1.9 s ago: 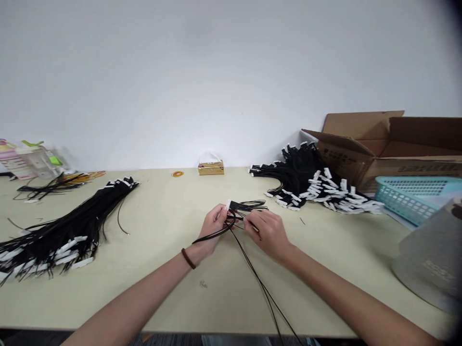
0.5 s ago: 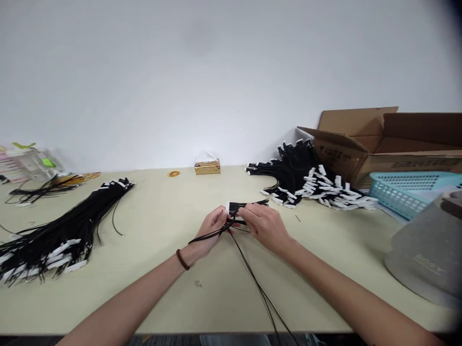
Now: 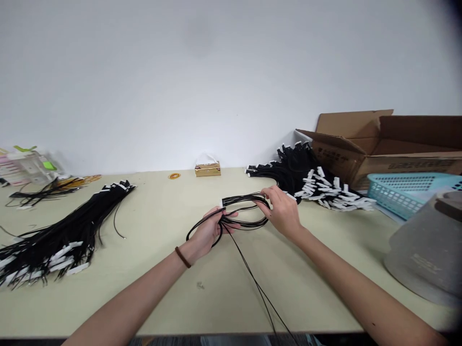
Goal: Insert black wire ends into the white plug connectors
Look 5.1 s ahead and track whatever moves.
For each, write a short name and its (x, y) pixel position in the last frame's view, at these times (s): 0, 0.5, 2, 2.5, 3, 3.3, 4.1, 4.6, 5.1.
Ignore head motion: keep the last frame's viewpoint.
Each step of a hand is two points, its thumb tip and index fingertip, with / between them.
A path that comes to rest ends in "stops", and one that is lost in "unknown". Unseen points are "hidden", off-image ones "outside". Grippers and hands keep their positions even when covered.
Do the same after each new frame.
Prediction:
black wire harness with white connectors: (231, 213) (230, 211) (228, 210) (228, 213) (229, 215) (230, 215) (234, 219) (221, 207) (222, 207)
left hand: (226, 210)/(227, 213) (225, 207)/(226, 211) (222, 209)/(222, 211) (225, 206)/(230, 211) (225, 208)/(233, 211) (228, 209)/(233, 213) (234, 213)/(234, 222) (219, 206)/(220, 205) (218, 207)/(217, 208)
right hand: (257, 199)/(260, 195) (258, 199)/(256, 192) (288, 177)/(280, 179) (247, 210)/(244, 213) (246, 212)/(246, 216) (246, 211)/(245, 214) (243, 215)/(244, 221) (240, 224)/(224, 228) (250, 206)/(241, 207)

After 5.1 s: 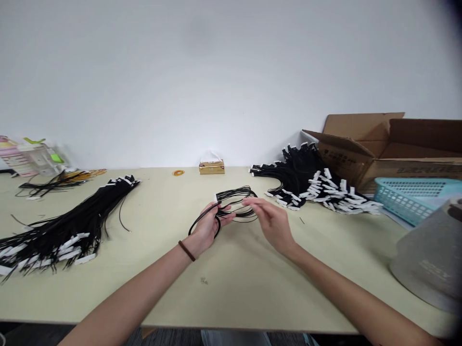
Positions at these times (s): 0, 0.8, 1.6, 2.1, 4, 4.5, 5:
black wire harness with white connectors: (227, 205) (231, 212) stops
left hand: (222, 205)/(221, 206) (230, 205)/(230, 212) (232, 206)/(232, 215) (233, 205)/(235, 214) (224, 201)/(221, 209) (223, 202)/(220, 210) (224, 202)/(224, 209)
right hand: (255, 205)/(246, 205) (247, 212)/(248, 218) (249, 212)/(249, 218) (249, 212)/(251, 220) unknown

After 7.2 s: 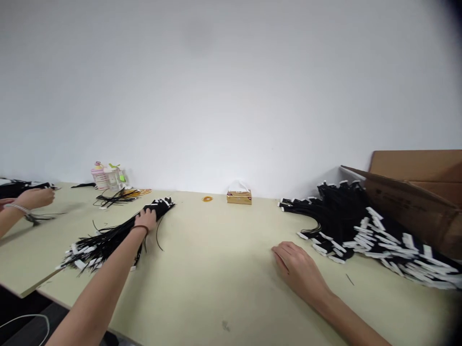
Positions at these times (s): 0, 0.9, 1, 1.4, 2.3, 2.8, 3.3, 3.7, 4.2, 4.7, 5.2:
black wire harness with white connectors: hidden (122, 172) (117, 147) (207, 210) (277, 298) (280, 306) (280, 310) (279, 312) (279, 312) (280, 313) (281, 316)
left hand: (159, 216)/(158, 212) (120, 164)/(119, 163) (112, 141)/(114, 141) (197, 157)/(201, 160) (280, 259)/(282, 263) (269, 244)/(272, 247) (268, 247)/(268, 250) (267, 248)/(266, 250) (269, 253)/(270, 252) (273, 258)/(272, 256) (273, 254)/(270, 252)
right hand: (278, 253)/(273, 256) (281, 255)/(275, 257) (280, 256)/(274, 257) (282, 252)/(275, 251) (282, 241)/(280, 250) (272, 254)/(268, 261) (272, 257)/(267, 262) (272, 257)/(266, 263) (273, 252)/(266, 255) (276, 251)/(272, 261) (274, 258)/(269, 253)

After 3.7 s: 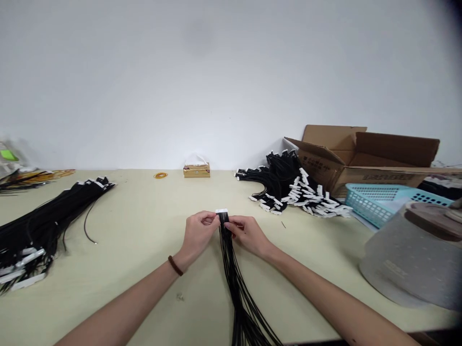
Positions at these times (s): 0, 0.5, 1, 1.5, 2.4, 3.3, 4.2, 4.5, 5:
black wire harness with white connectors: (230, 269) (231, 270) (231, 270) (232, 273) (237, 272) (212, 268) (180, 233) (178, 236) (179, 237)
left hand: (221, 217)/(221, 219) (223, 221)/(224, 220) (227, 225)/(225, 223) (226, 221)/(224, 220) (223, 218)/(227, 220) (196, 192)/(213, 208) (158, 180)/(163, 188) (152, 188)/(158, 193) (163, 195)/(164, 198)
right hand: (225, 224)/(220, 230) (226, 220)/(220, 223) (229, 218)/(226, 227) (227, 224)/(223, 221) (233, 213)/(230, 204) (227, 225)/(220, 203) (229, 227)/(218, 232) (234, 217)/(228, 227) (234, 212)/(234, 216)

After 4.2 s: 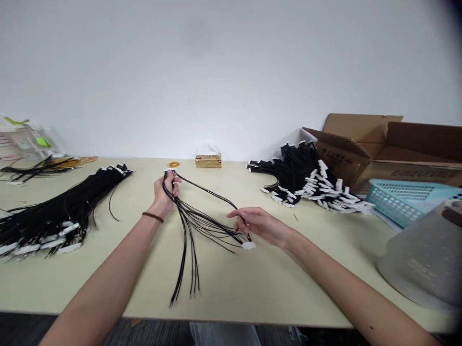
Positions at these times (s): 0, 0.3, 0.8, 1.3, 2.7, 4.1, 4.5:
black wire harness with white connectors: (193, 216) (192, 219) (192, 220) (211, 232) (240, 242) (249, 247) (245, 247)
left hand: (173, 167)/(177, 175) (167, 174)/(172, 179) (176, 181)/(177, 184) (209, 183)/(215, 197) (254, 235)/(247, 239) (238, 202)/(249, 221) (246, 218)/(245, 190)
right hand: (241, 213)/(229, 218) (246, 205)/(239, 214) (246, 200)/(245, 204) (263, 187)/(261, 190) (254, 193)/(254, 194) (245, 202)/(245, 207) (243, 203)/(245, 211)

